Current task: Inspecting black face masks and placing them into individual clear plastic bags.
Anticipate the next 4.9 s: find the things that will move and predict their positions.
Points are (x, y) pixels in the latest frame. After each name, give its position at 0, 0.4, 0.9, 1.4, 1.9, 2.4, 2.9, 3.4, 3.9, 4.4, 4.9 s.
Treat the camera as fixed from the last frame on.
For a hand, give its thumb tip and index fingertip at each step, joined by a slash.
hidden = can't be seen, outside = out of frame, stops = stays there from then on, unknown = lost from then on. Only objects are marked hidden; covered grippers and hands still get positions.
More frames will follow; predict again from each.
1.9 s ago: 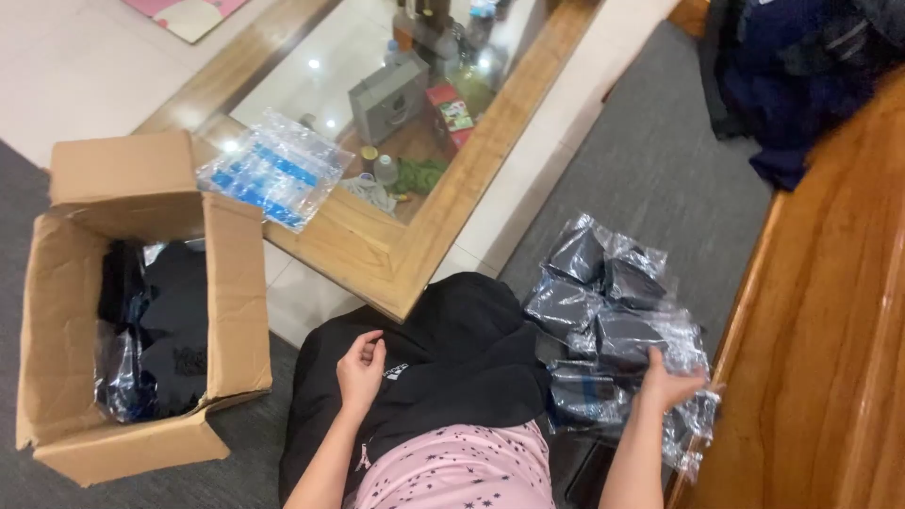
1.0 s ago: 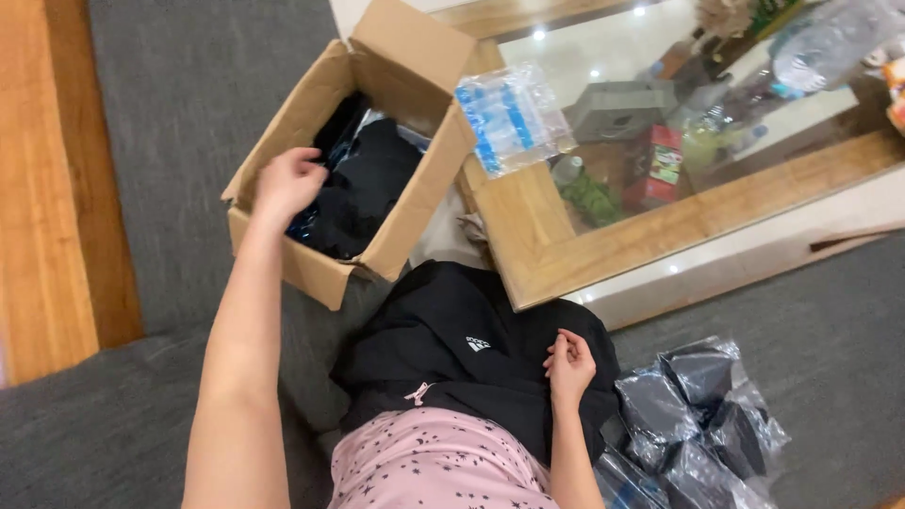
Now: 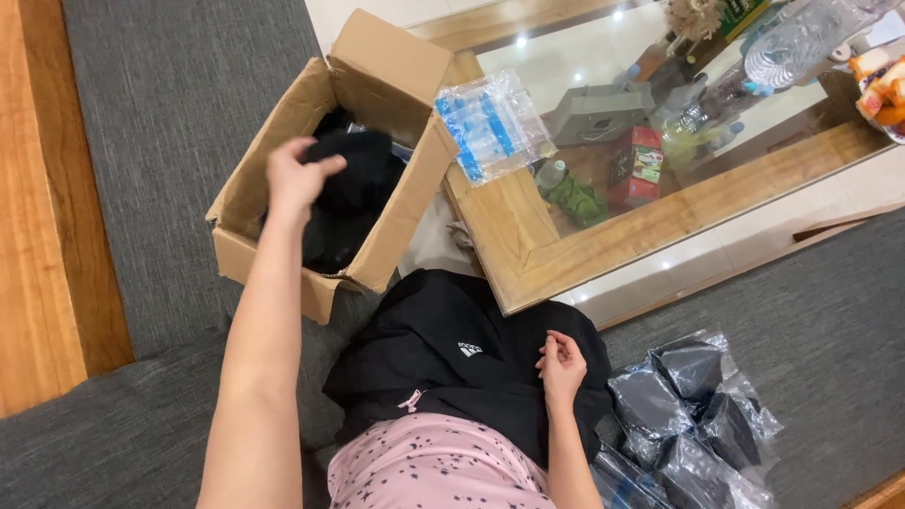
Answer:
stack of black face masks: (351, 163) (482, 248) (532, 281) (531, 281) (530, 274) (507, 281) (501, 276) (473, 286) (455, 296) (460, 310) (468, 299)
left hand: (343, 161)/(324, 144) (468, 252)/(484, 227) (507, 285)/(531, 266) (510, 291)/(530, 269) (516, 293)/(512, 239) (517, 290)/(489, 282) (516, 290)/(487, 272) (487, 298)/(476, 282) (464, 315)/(454, 292) (464, 327)/(456, 320) (465, 316)/(461, 297)
right hand: (549, 338)/(546, 333) (511, 311)/(554, 279) (522, 290)/(536, 270) (528, 296)/(532, 270) (533, 288)/(543, 270) (513, 301)/(540, 278) (515, 299)/(523, 292) (544, 274)/(546, 274) (545, 273)/(565, 271) (547, 269)/(557, 269) (483, 321)/(507, 294)

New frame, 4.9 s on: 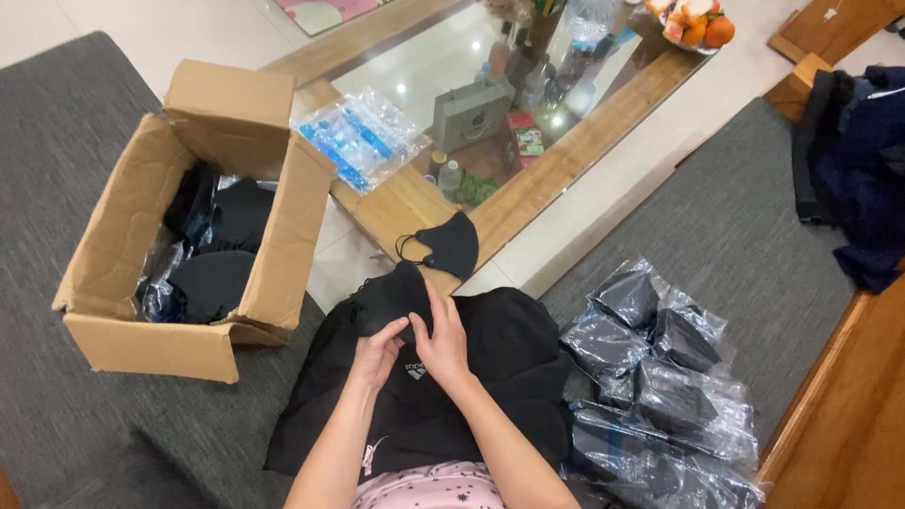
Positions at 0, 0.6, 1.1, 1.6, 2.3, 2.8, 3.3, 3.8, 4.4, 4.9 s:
black face mask: hidden hidden hidden hidden hidden (422, 258) (451, 244) stops
right hand: (412, 315)/(427, 280) (412, 319)/(421, 288) (412, 321)/(418, 303) (408, 319)/(424, 291) (411, 317)/(421, 304) (445, 270)/(451, 269) (470, 255)/(475, 254) (467, 258)/(473, 244) (426, 275)/(432, 253) (411, 288)/(408, 274)

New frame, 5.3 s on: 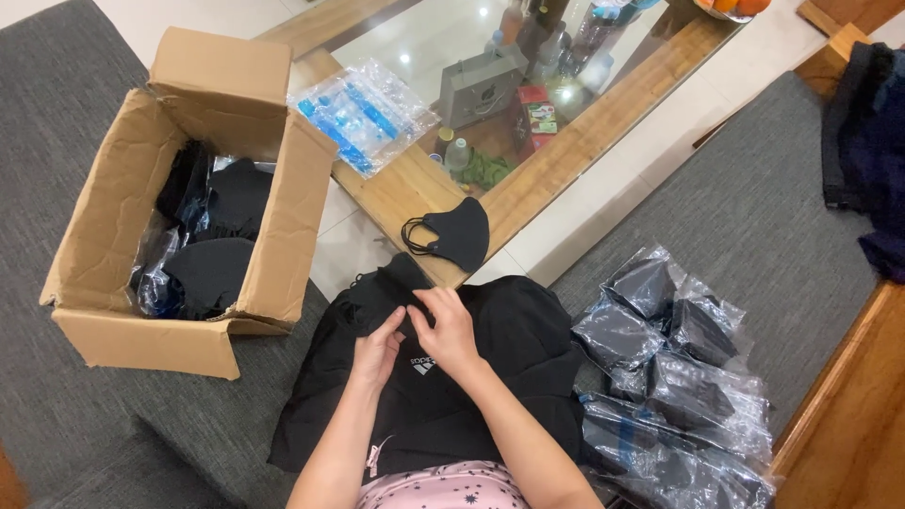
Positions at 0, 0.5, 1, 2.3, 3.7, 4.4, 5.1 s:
black face mask: hidden (414, 275) (460, 229) (461, 230) (461, 230) hidden hidden
black face mask: hidden hidden hidden hidden (417, 275) (463, 228) (455, 229)
right hand: (408, 307)/(411, 296) (427, 299)/(426, 293) (479, 248)/(476, 245) (418, 280)/(421, 248) (440, 277)/(435, 271) (475, 250)/(489, 233) (474, 249)/(484, 236)

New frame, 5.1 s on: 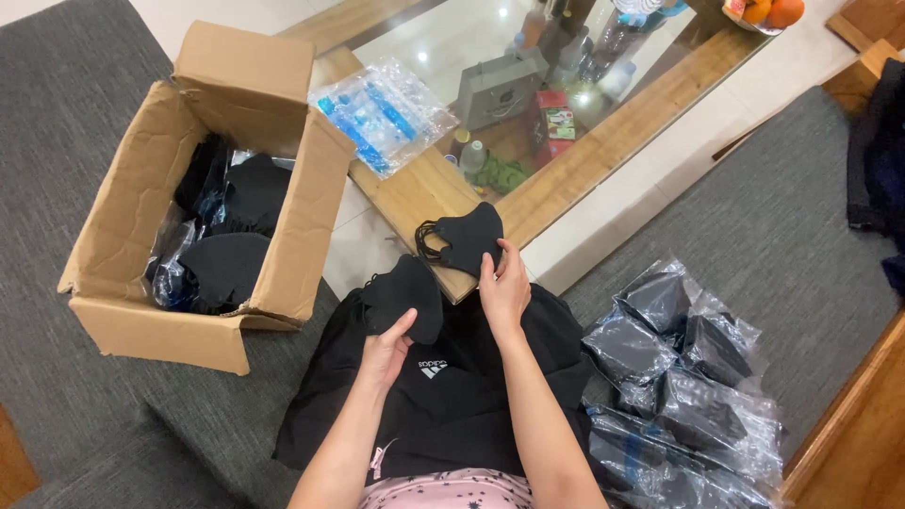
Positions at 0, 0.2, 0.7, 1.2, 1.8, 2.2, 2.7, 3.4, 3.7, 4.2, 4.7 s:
black face mask: hidden hidden hidden hidden hidden (417, 282) (447, 253) (470, 239) stops
right hand: (487, 256)/(498, 244) (488, 258)/(498, 244) (475, 266)/(478, 252) (437, 287)/(438, 267) (427, 292)/(431, 285) (424, 315)/(425, 306) (471, 269)/(472, 267) (490, 257)/(493, 251) (492, 260)/(498, 251) (493, 260)/(508, 245) (438, 283)/(445, 258)

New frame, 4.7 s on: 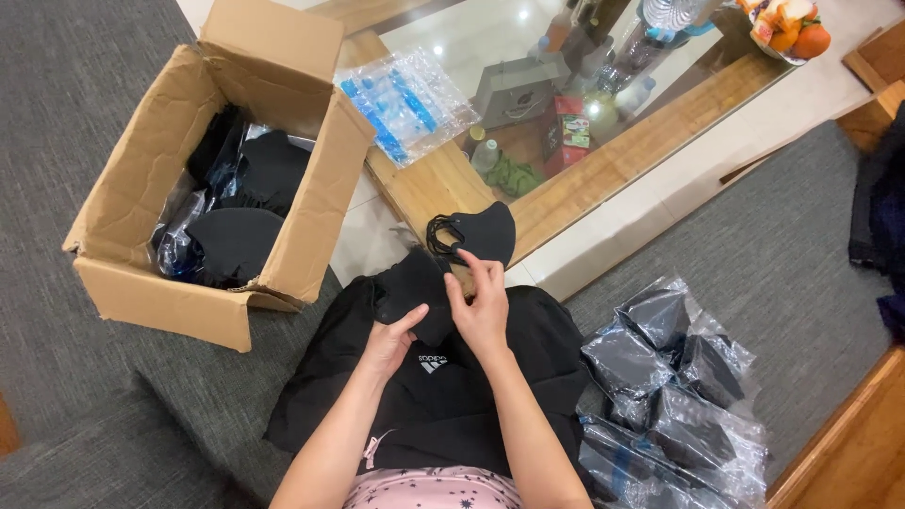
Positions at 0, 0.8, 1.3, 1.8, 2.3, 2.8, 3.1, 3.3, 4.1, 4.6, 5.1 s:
black face mask: hidden (430, 280) (442, 268) (482, 236) stops
right hand: (448, 278)/(457, 253) (431, 306)/(434, 298) (469, 280)/(472, 274) (499, 261)/(509, 256) (495, 257)/(503, 240) (493, 257)/(503, 239) (491, 258)/(500, 238) (458, 274)/(459, 250) (431, 302)/(435, 295) (444, 310)/(444, 303) (453, 290)/(451, 283)

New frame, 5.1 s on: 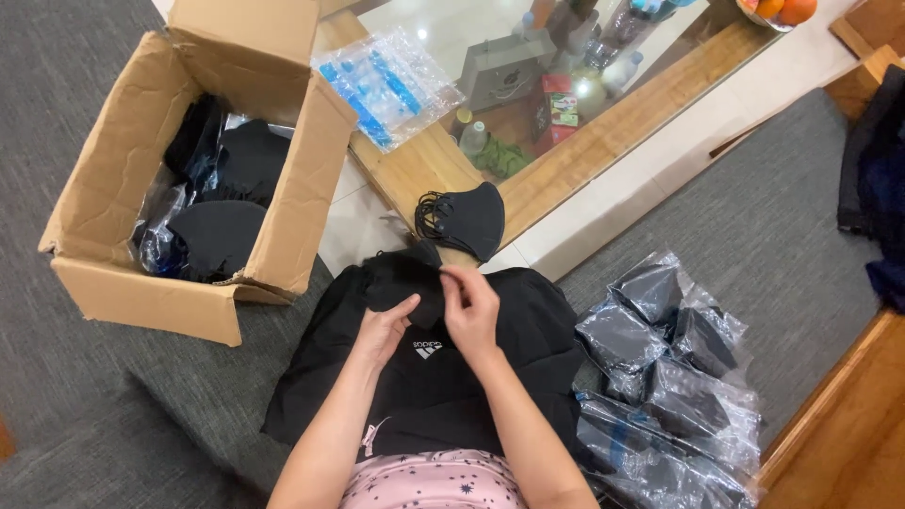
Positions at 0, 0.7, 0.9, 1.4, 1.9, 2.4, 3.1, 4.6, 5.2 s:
black face mask: (423, 264) (470, 219) (470, 217) (470, 217) (471, 217) (471, 217) (471, 217) hidden hidden
black face mask: hidden hidden hidden hidden hidden hidden (418, 267) (471, 217) (472, 216)
right hand: (444, 274)/(441, 266) (495, 235)/(504, 222) (491, 236)/(497, 223) (490, 237)/(495, 222) (464, 244)/(466, 231) (427, 269)/(425, 250) (419, 299)/(419, 290) (487, 240)/(493, 222) (487, 242)/(495, 219)

